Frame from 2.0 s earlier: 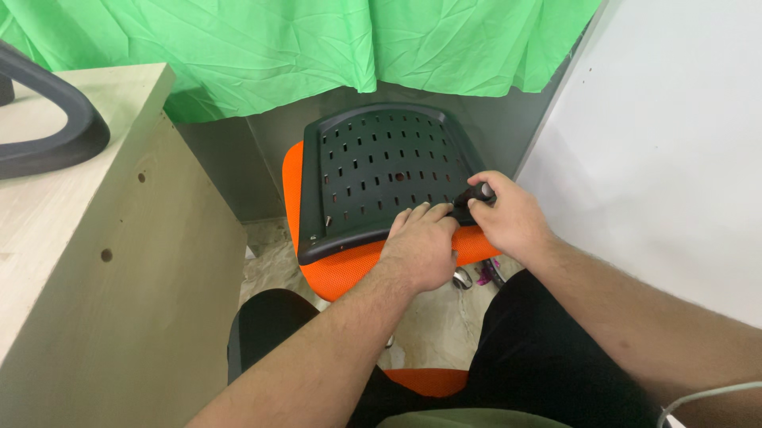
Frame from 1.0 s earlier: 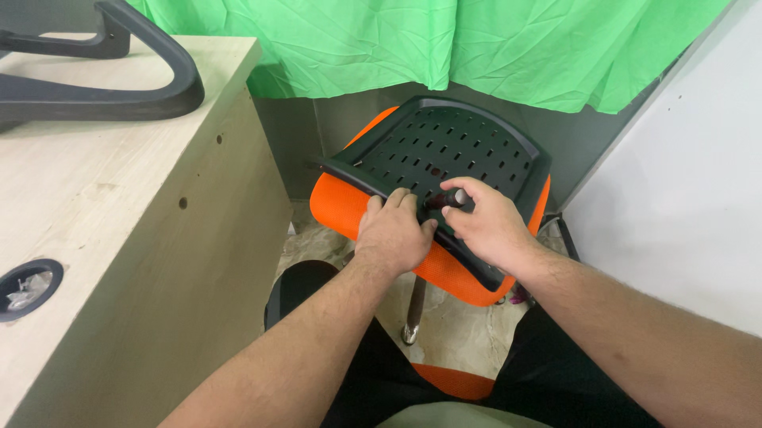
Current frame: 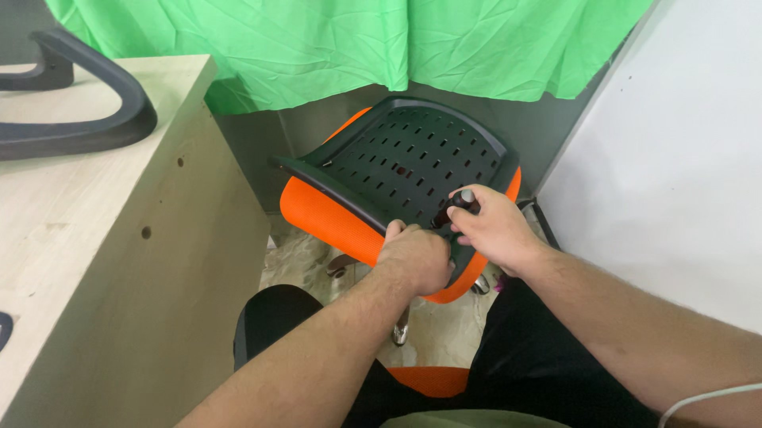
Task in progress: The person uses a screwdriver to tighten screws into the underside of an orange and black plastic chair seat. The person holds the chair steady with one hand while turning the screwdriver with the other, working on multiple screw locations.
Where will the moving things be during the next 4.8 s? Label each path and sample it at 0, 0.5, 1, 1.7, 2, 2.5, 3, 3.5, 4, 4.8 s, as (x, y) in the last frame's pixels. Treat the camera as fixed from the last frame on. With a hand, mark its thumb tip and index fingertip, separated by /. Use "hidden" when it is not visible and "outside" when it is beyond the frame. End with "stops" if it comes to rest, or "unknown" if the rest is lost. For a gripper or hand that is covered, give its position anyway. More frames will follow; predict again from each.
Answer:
dark red and black screwdriver: (448, 213) (468, 220) (460, 213) (456, 217) (456, 216) (457, 217) (464, 215) (457, 213) (456, 212) (444, 213)
left hand: (445, 269)/(432, 272) (443, 265)/(434, 263) (425, 271)/(415, 270) (413, 267)/(405, 271) (419, 263)/(406, 263) (421, 262)/(406, 262) (421, 257)/(409, 260) (429, 258)/(426, 259) (422, 258)/(421, 258) (429, 242)/(429, 242)
right hand: (448, 212)/(446, 203) (471, 214)/(468, 213) (468, 196)/(465, 201) (471, 187)/(468, 195) (471, 187)/(469, 191) (474, 185)/(471, 193) (479, 186)/(474, 192) (465, 193)/(467, 173) (475, 193)/(469, 173) (444, 198)/(440, 170)

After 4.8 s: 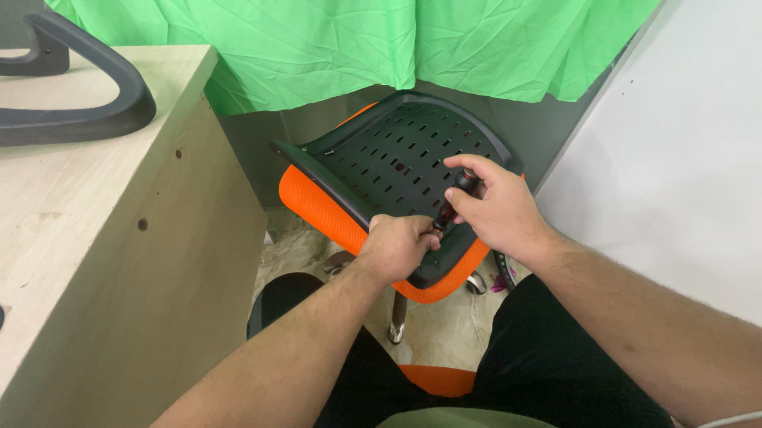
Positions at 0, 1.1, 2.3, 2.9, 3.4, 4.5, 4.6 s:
dark red and black screwdriver: (449, 210) (446, 205) (439, 204) (435, 204) (432, 205) (443, 204) (443, 205)
left hand: (433, 239)/(433, 239) (443, 218)/(443, 206) (436, 212)/(445, 207) (443, 218)/(445, 213) (436, 219)/(434, 205) (445, 217)/(443, 207) (442, 213)/(448, 202)
right hand: (449, 195)/(445, 167) (463, 168)/(444, 151) (459, 174)/(442, 155) (449, 170)/(436, 149) (440, 180)/(427, 158) (452, 177)/(443, 147) (458, 175)/(442, 153)

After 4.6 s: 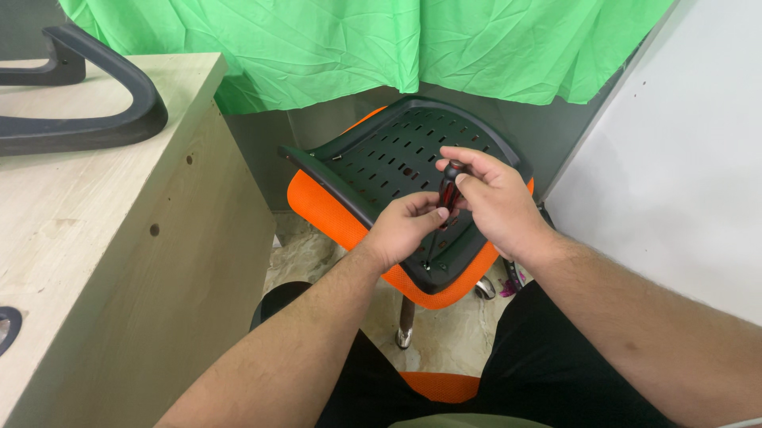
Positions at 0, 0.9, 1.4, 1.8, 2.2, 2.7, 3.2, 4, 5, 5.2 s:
left hand: (445, 213)/(451, 202) (441, 213)/(452, 209) (448, 220)/(449, 211) (441, 219)/(450, 213) (447, 225)/(447, 215) (447, 224)/(448, 213) (442, 220)/(453, 216) (444, 218)/(453, 210) (437, 218)/(450, 213) (442, 221)/(449, 219)
right hand: (460, 175)/(444, 153) (468, 169)/(451, 153) (464, 164)/(451, 149) (467, 167)/(449, 154) (461, 165)/(450, 154) (460, 163)/(449, 155) (468, 167)/(452, 156) (460, 164)/(449, 147) (474, 168)/(455, 155) (462, 166)/(447, 156)

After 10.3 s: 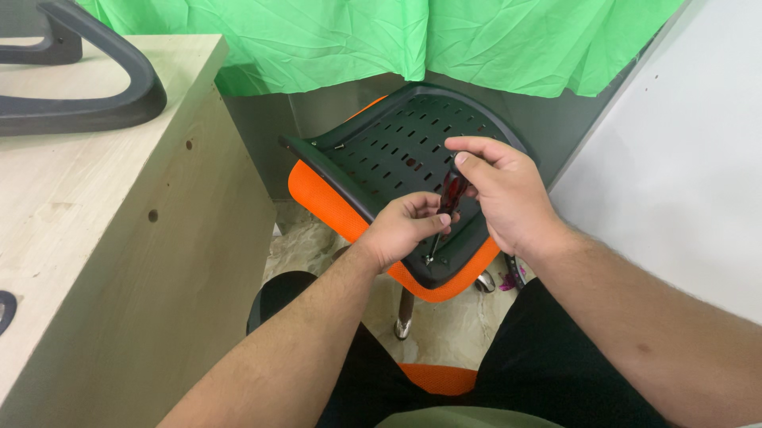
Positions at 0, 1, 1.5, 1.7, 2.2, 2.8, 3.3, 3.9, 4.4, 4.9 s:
left hand: (446, 219)/(453, 207) (441, 212)/(452, 204) (442, 214)/(451, 208) (455, 224)/(451, 208) (425, 257)/(427, 259) (429, 265)/(422, 261) (433, 265)/(422, 259) (428, 267)/(427, 267) (438, 266)/(426, 261) (436, 265)/(424, 259)
right hand: (459, 154)/(444, 142) (476, 155)/(461, 142) (476, 154)/(461, 139) (463, 157)/(451, 146) (465, 157)/(451, 147) (475, 158)/(461, 136) (458, 164)/(451, 138) (460, 167)/(459, 135) (467, 166)/(464, 137) (467, 173)/(459, 140)

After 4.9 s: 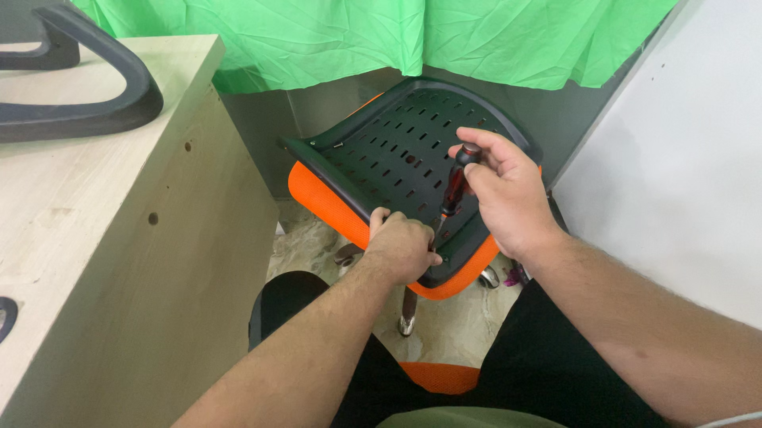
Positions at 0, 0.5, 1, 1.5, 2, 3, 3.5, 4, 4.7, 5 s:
dark red and black screwdriver: (454, 193) (454, 192) (458, 193) (458, 192) (461, 192) (458, 192) (458, 185) (473, 182) (476, 201) (475, 200)
left hand: (438, 263)/(426, 257) (438, 264)/(428, 259) (428, 262)/(434, 263) (435, 266)/(431, 261) (445, 266)/(428, 257) (438, 263)/(430, 261) (443, 256)/(429, 248) (430, 239)/(428, 235) (414, 231)/(416, 230) (427, 239)/(432, 238)
right hand: (468, 170)/(459, 136) (460, 164)/(455, 135) (464, 159)/(459, 137) (467, 158)/(462, 134) (471, 167)/(462, 136) (462, 168)/(461, 133) (465, 174)/(473, 121) (483, 175)/(494, 143) (483, 198)/(479, 179) (482, 198)/(479, 182)

